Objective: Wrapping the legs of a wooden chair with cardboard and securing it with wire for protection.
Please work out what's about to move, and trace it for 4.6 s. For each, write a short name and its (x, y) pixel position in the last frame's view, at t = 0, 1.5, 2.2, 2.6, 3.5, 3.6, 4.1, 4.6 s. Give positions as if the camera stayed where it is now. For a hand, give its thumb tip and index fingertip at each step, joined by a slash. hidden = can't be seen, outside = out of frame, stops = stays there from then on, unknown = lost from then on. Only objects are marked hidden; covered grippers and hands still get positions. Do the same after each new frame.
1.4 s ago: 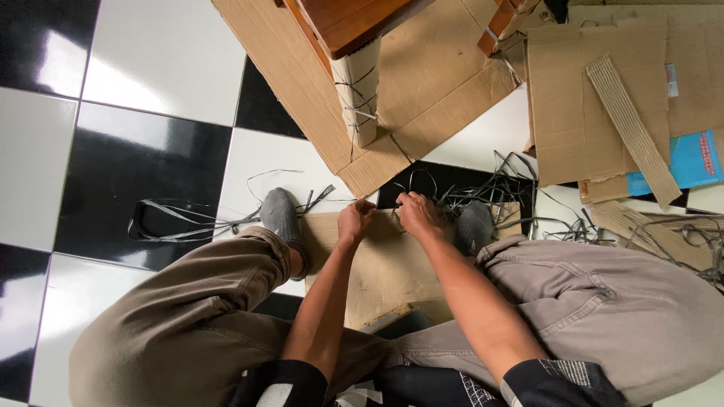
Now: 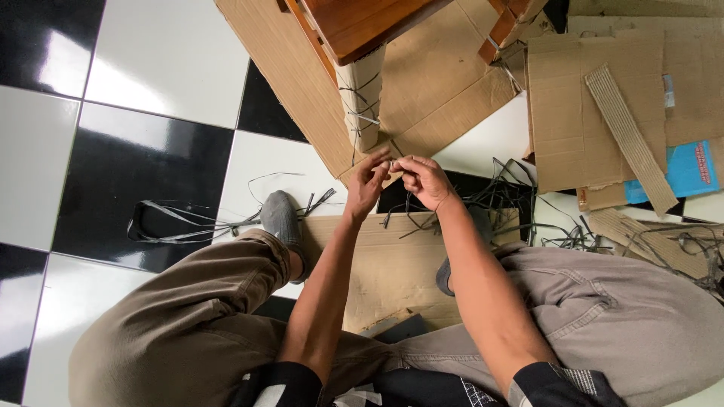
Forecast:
black tie wire: (391, 168) (378, 178) (372, 142) (359, 143) (342, 144) (345, 150) (352, 153) (351, 153)
left hand: (387, 161)/(388, 149) (371, 179)/(370, 182) (329, 139)/(328, 140) (333, 131)/(328, 114) (340, 126)/(340, 118) (342, 133)/(342, 127) (348, 135)/(347, 128) (344, 135)/(345, 136)
right hand: (401, 160)/(399, 163) (385, 177)/(387, 184) (421, 138)/(420, 147) (378, 127)/(395, 124) (415, 150)/(425, 147) (421, 155)/(431, 153) (439, 170)/(445, 168) (446, 174)/(448, 173)

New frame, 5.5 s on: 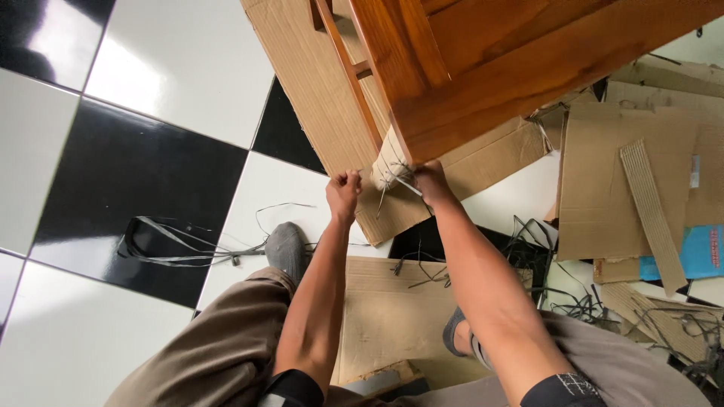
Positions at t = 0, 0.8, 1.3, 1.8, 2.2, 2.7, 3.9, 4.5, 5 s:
black tie wire: (379, 175) (387, 183) (391, 187) (389, 185) (389, 183) (387, 183) (387, 179) stops
left hand: (355, 170)/(359, 177) (381, 193)/(381, 195) (381, 192)/(379, 194) (382, 193)/(381, 194) (385, 183)/(384, 186) (383, 181)/(385, 185) (381, 187)/(382, 180) (384, 175)/(385, 175) (386, 181)/(385, 170)
right hand: (411, 167)/(409, 170) (406, 191)/(398, 188) (418, 186)/(416, 183) (404, 191)/(398, 186) (398, 194)/(395, 195) (391, 193)/(391, 191) (393, 183)/(389, 179) stops

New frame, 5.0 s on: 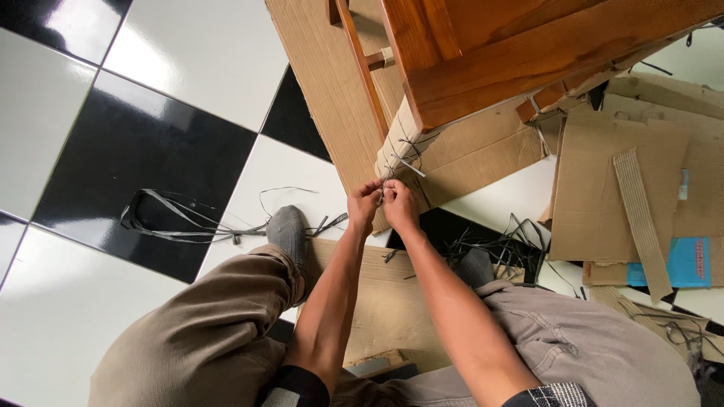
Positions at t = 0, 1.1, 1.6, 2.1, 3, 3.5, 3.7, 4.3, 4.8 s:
left hand: (382, 192)/(381, 181) (363, 176)/(365, 177) (361, 173)/(363, 173) (361, 176)/(363, 178) (390, 192)/(387, 195) (383, 203)/(385, 196) (381, 202)/(386, 194) (381, 183)/(382, 186) (382, 188)/(383, 192)

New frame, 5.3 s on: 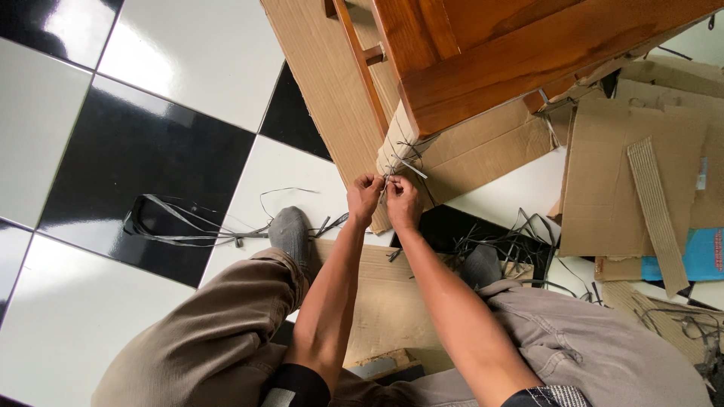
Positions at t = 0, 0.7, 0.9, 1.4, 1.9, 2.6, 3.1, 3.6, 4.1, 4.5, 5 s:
right hand: (391, 186)/(390, 181) (390, 185)/(385, 180) (389, 185)/(385, 180) (392, 185)/(390, 180) (393, 185)/(391, 180) (392, 185)/(388, 181) (391, 186)/(386, 182) (392, 187)/(389, 183) (386, 193)/(387, 192) (385, 197)/(385, 196) (382, 201)/(385, 198)

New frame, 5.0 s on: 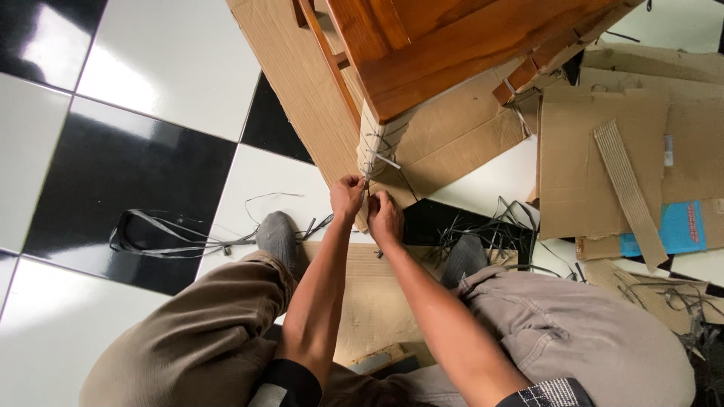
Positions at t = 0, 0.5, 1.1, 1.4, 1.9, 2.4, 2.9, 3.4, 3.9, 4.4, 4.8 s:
wooden chair: (447, 47) (447, 47) (438, 21) (437, 12) outside outside outside (330, 5) (336, 3) (359, 11) outside
black tie wire: (368, 184) (425, 137) stops
left hand: (364, 183)/(365, 186) (328, 92)/(332, 95) (324, 43)/(333, 21) (328, 53)/(335, 14) outside outside outside (319, 53)/(322, 46) (338, 88)/(340, 84) (338, 163)/(340, 160) (347, 182)/(347, 188)
right hand: (372, 200)/(374, 197) (437, 127)/(442, 129) (441, 48)/(508, 46) (463, 34)/(525, 23) (502, 24)/(549, 10) (450, 68)/(497, 52) (467, 29)/(506, 6) (507, 6)/outside (547, 7)/outside (572, 27)/(546, 20) (532, 116)/(503, 134)

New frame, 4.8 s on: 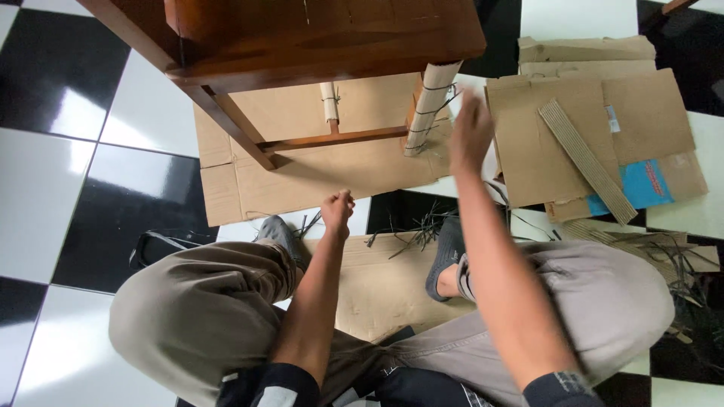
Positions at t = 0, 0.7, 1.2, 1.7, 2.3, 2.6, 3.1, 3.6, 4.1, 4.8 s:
folded cardboard strip: (617, 243) (617, 243) (617, 243) (617, 243) (617, 243) (617, 243) (617, 243) outside (582, 143) (483, 176)
left hand: (347, 191)/(348, 197) (383, 221)/(381, 222) (395, 230)/(393, 232) (416, 244)/(410, 248) (431, 234)/(426, 236) (422, 239)/(416, 242) (421, 243)/(415, 243) (428, 235)/(424, 236) (456, 185)/(460, 198) (436, 191)/(433, 181)
right hand: (474, 93)/(458, 113) (393, 222)/(387, 220) (401, 239)/(396, 238) (417, 258)/(417, 252) (446, 242)/(438, 250) (509, 234)/(507, 235) (552, 234)/(548, 226) (554, 238)/(548, 239) (461, 237)/(444, 225) (411, 222)/(407, 215)

